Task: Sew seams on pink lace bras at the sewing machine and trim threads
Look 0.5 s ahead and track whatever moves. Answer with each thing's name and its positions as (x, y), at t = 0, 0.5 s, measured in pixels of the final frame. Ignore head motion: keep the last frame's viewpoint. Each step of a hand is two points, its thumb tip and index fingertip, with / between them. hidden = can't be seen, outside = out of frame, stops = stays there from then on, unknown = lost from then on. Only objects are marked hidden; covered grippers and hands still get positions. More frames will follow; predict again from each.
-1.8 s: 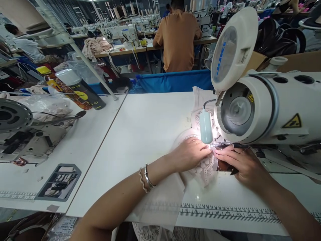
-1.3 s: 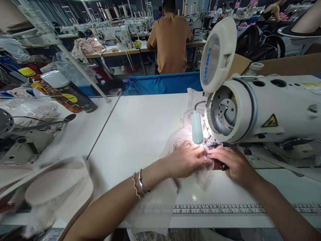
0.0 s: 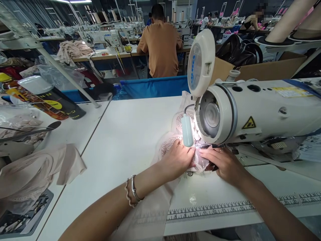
left hand: (196, 159)/(190, 154) (197, 163)/(200, 160)

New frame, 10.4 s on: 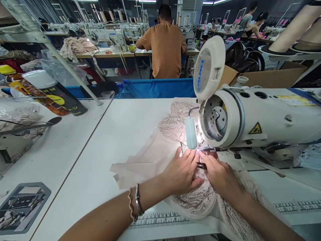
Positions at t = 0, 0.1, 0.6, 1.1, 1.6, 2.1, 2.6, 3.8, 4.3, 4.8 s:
pink lace bra: (208, 193) (209, 193) (210, 191) (204, 184) (203, 182) (205, 179) (204, 176) (204, 172) (204, 168) (203, 162)
black thread snips: (202, 166) (202, 165) (207, 168) (202, 160) (223, 180) (210, 169) (213, 167) (222, 175) (219, 171) (214, 163)
left hand: (205, 179)/(199, 154) (205, 179)/(199, 154) (199, 178)/(200, 170) unknown
right hand: (210, 162)/(199, 152) (210, 162)/(199, 152) (216, 165)/(202, 156) (210, 159)/(201, 156) (217, 173)/(217, 177) (217, 168)/(200, 153) (214, 164)/(199, 154) (229, 169)/(205, 162) (223, 164)/(204, 159) (219, 159)/(202, 153)

